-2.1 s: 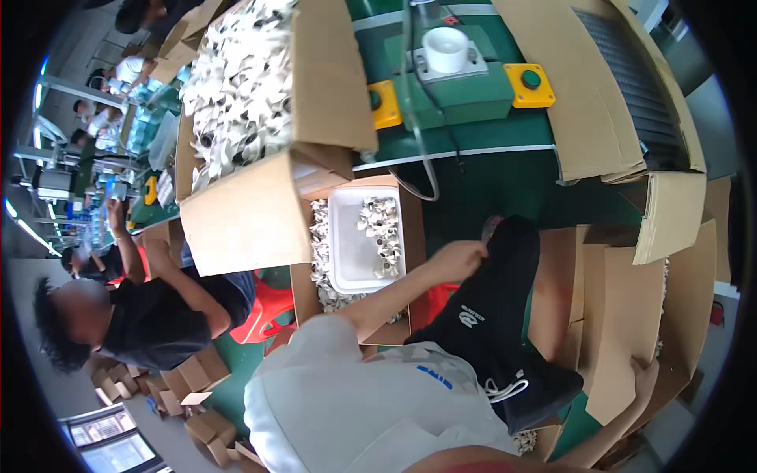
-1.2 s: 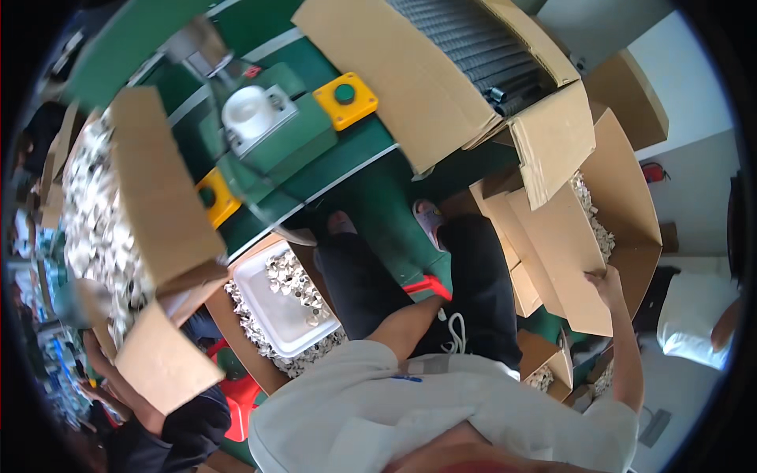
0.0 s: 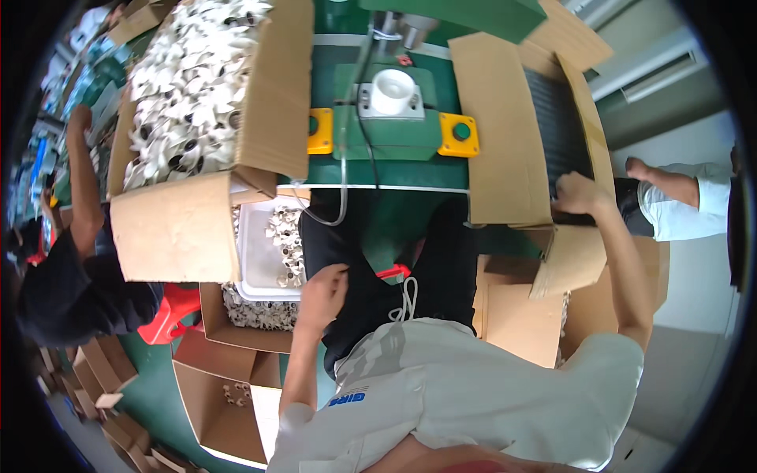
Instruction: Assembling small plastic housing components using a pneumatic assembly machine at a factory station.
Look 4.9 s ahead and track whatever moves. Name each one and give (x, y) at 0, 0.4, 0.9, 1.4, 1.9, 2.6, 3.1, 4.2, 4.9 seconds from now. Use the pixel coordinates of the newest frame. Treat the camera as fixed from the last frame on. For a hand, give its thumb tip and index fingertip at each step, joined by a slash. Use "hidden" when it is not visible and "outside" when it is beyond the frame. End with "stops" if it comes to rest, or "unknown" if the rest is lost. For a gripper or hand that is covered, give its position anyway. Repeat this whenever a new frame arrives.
white plastic impeller: hidden hidden hidden hidden hidden hidden (424, 130) (416, 49) (415, 58)
left hand: (343, 280)/(344, 271) (305, 287)/(305, 277) (218, 277)/(214, 261) (186, 143)/(177, 130) (185, 132)/(178, 124) (191, 111)/(179, 92) (367, 146)/(361, 109) (389, 65)/(372, 41) (325, 150)/(318, 138)
right hand: (550, 209)/(566, 202) (558, 213)/(565, 204) (560, 208)/(567, 201) (559, 205)/(562, 199) (422, 264)/(419, 254) (436, 223)/(434, 209) (434, 221)/(432, 211) (438, 223)/(436, 216) (421, 163)/(427, 133)

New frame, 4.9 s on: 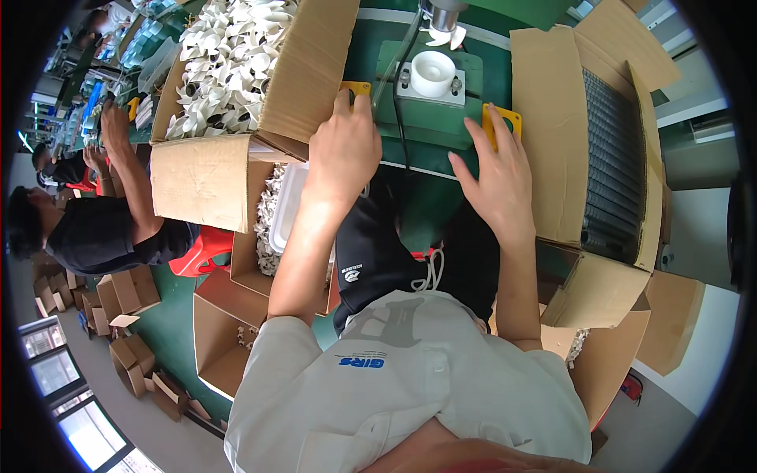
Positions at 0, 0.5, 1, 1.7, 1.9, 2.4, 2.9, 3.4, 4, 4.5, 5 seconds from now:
white plastic impeller: (445, 37) (445, 37) (445, 37) (422, 7) (411, 0) (440, 25) (509, 105) (597, 381) hidden (239, 313) (197, 374)
left hand: (363, 123)/(357, 110) (358, 121)/(354, 116) (413, 65)/(385, 58) (422, 4)/(420, 13) outside/(404, 5) outside outside (537, 236)/(597, 166) (285, 380)/(54, 348) (281, 268)/(229, 261) (235, 320)/(175, 331)
right hand: (459, 153)/(471, 123) (456, 153)/(471, 115) (456, 172)/(468, 134) (471, 300)/(475, 285) (546, 363)/(551, 342) (582, 275)/(603, 266) (552, 320)/(574, 314) (538, 316)/(545, 307) (431, 257)/(421, 251) (393, 242)/(389, 242) (393, 249)/(389, 247)

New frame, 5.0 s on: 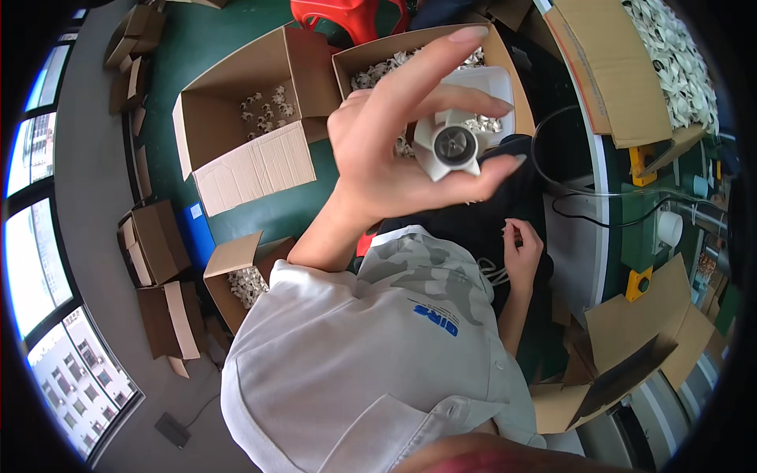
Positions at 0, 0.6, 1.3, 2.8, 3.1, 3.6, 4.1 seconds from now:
white plastic impeller: hidden hidden (641, 50) (700, 243) stops
left hand: (506, 151)/(470, 39) (457, 91)/(449, 67) (628, 40)/(651, 54) (656, 190)/(661, 169) (626, 172)/(624, 163) (628, 176)/(630, 169) (640, 188)/(637, 175)
right hand: (508, 228)/(508, 223) (512, 345)/(527, 327) (610, 378)/(617, 374) (616, 363)/(626, 355) (625, 299)/(638, 286) stops

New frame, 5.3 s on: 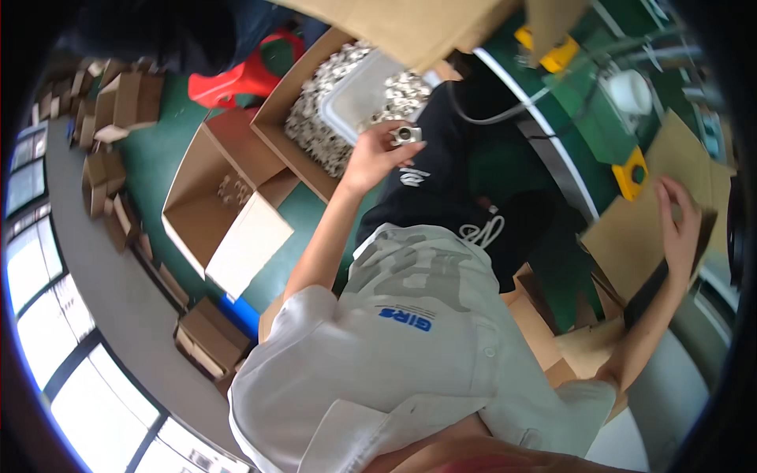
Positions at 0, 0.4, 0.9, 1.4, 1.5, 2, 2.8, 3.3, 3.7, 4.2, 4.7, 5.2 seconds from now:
white plastic impeller: (405, 136) (200, 186) hidden hidden hidden hidden hidden hidden hidden hidden hidden hidden
white plastic impeller: hidden hidden hidden hidden hidden hidden (667, 222) (662, 219) (672, 120) (691, 106) stops
white plastic impeller: hidden hidden hidden hidden hidden hidden (631, 156) (613, 159) (569, 152) (442, 164) hidden hidden
left hand: (416, 143)/(410, 128) (246, 170)/(242, 177) outside outside outside outside (635, 194)/(649, 167) (609, 180)/(626, 154) (561, 153)/(581, 126) (464, 149)/(479, 148) (557, 65)/(560, 58) (558, 62)/(551, 54)
right hand: (663, 196)/(661, 184) (670, 205)/(667, 192) (660, 244)/(661, 238) (647, 281)/(649, 279) (645, 282)/(647, 280) (640, 288)/(642, 285) (619, 221)/(651, 174) (627, 232)/(650, 188) (658, 127)/(654, 104) (687, 115)/(685, 92) (635, 162)/(640, 153) (629, 176)/(633, 163)

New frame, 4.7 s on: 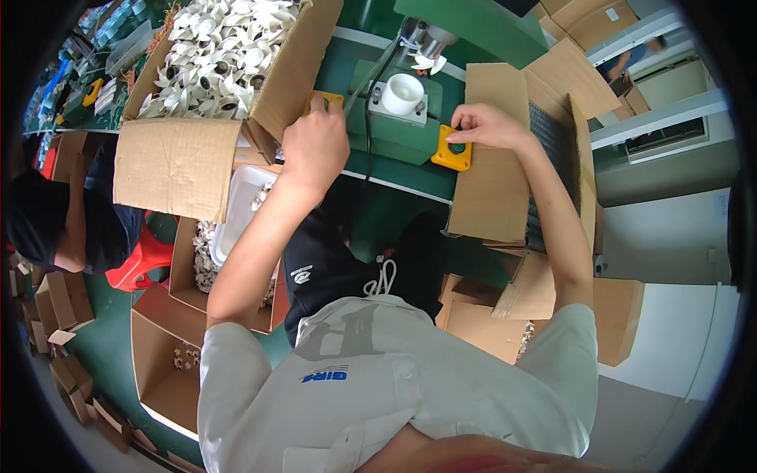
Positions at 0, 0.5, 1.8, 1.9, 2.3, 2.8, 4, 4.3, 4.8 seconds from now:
white plastic impeller: (427, 63) (427, 63) (249, 319) (234, 315) (244, 230) hidden hidden hidden hidden
white plastic impeller: hidden hidden hidden hidden (364, 247) (363, 155) (420, 63) stops
left hand: (331, 126)/(330, 119) (332, 123)/(325, 121) (344, 269)/(347, 242) (359, 259)/(359, 238) (371, 257)/(372, 246) (384, 167)/(369, 140) (336, 147)/(330, 119) (329, 136)/(325, 123) (340, 130)/(331, 125)
right hand: (453, 135)/(453, 124) (455, 150)/(455, 136) (288, 316)/(248, 304) (266, 316)/(240, 307) (261, 240)/(252, 221) (395, 278)/(387, 270) (410, 167)/(425, 136) (414, 170)/(430, 133) (407, 162)/(425, 126)

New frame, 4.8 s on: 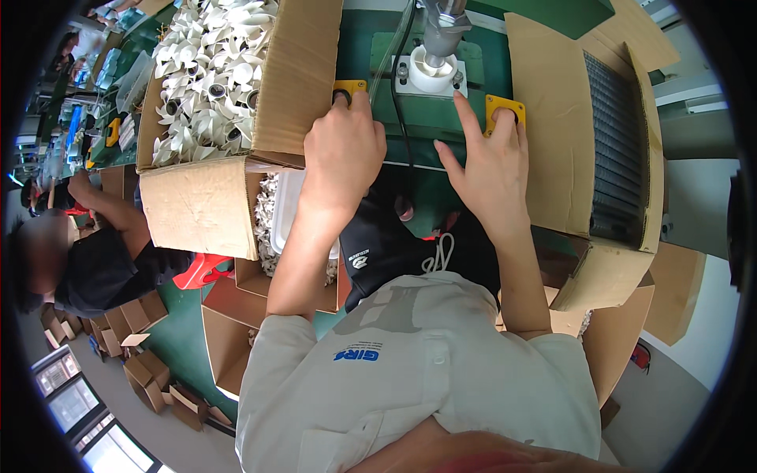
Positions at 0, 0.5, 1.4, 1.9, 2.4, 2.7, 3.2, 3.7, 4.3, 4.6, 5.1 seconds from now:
white plastic impeller: (434, 65) (434, 147) (278, 294) hidden hidden hidden hidden hidden hidden hidden hidden
white plastic impeller: hidden hidden hidden hidden hidden hidden hidden (216, 115) (225, 98) (197, 82) (530, 206)
small metal ring: hidden hidden hidden hidden hidden hidden hidden (629, 191) (507, 238) (483, 240) (494, 250)
left hand: (367, 123)/(356, 119) (419, 161)/(410, 157) (286, 294)/(274, 302) (312, 308)/(298, 305) (258, 117)/(244, 92) (258, 103)/(247, 87) (215, 129)/(234, 100) (225, 133)/(231, 111) (223, 129)/(223, 105) (216, 96)/(214, 67) (521, 207)/(542, 228)
right hand: (450, 144)/(463, 101) (462, 150)/(475, 111) (465, 138)/(484, 99) (458, 155)/(475, 111) (619, 226)/(628, 203) (623, 192)/(624, 177) (581, 202)/(587, 197) (626, 201)/(634, 192) (511, 244)/(513, 219) (490, 244)/(497, 223) (496, 259)/(506, 237)

